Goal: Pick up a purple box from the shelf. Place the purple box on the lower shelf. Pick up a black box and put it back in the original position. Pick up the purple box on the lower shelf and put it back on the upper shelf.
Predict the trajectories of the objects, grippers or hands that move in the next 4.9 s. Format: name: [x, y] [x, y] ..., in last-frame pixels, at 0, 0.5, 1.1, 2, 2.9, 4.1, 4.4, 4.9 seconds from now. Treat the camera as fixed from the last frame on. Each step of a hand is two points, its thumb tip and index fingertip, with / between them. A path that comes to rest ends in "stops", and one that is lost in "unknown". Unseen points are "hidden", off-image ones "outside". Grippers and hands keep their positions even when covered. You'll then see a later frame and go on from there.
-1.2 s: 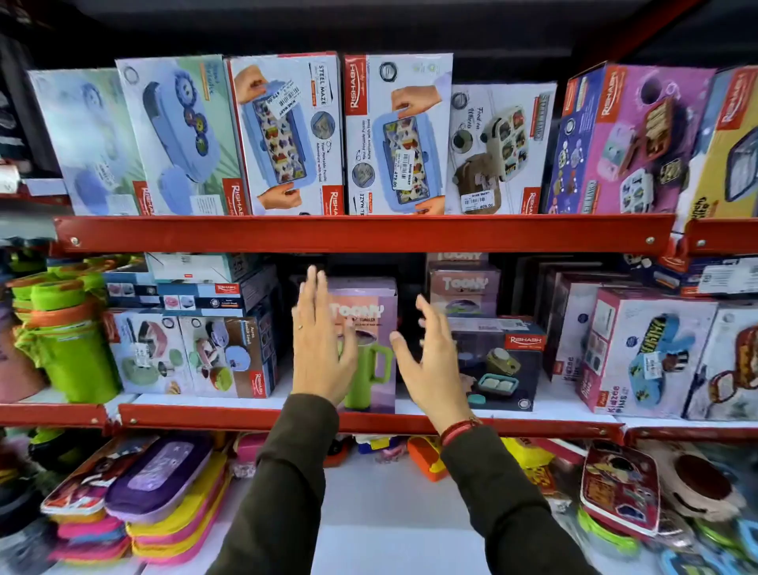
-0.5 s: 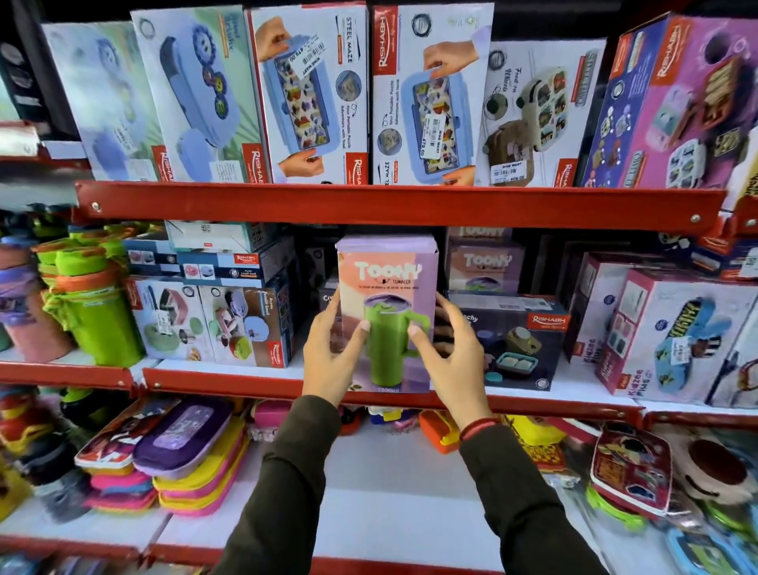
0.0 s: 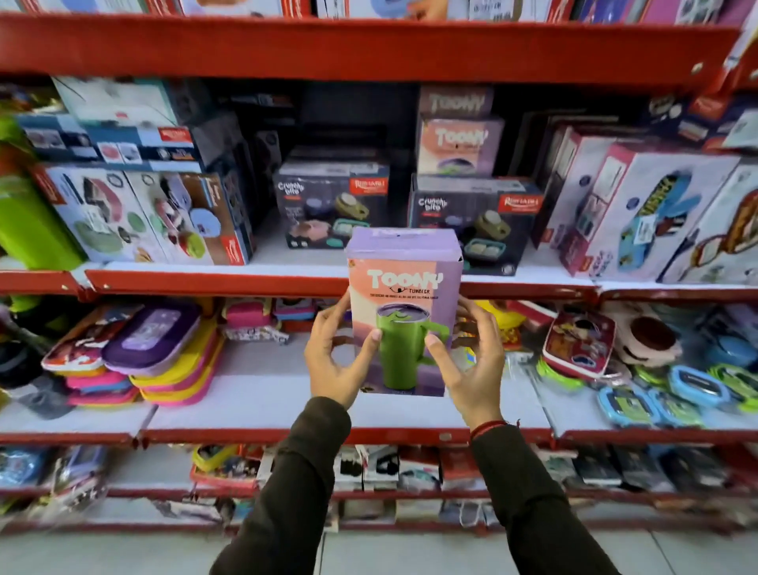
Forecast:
purple Toony tumbler box: [403, 312] [405, 371] [408, 374] [408, 374] [408, 374] [429, 361] [447, 304] [459, 248]
black Crunchy Bite box: [474, 225] [474, 225] [474, 225] [442, 225] [323, 228] stops
left hand: [376, 332]/[350, 295] [385, 393]/[369, 366] [391, 317]/[361, 288] [373, 235]/[365, 211] [271, 249]/[259, 227] [396, 375]/[385, 337] [408, 303]/[391, 271] [420, 249]/[399, 213]
right hand: [431, 333]/[457, 301] [427, 393]/[438, 368] [494, 323]/[518, 288] [494, 243]/[512, 220] [375, 249]/[390, 224] [454, 387]/[469, 345] [478, 323]/[499, 287] [493, 266]/[518, 223]

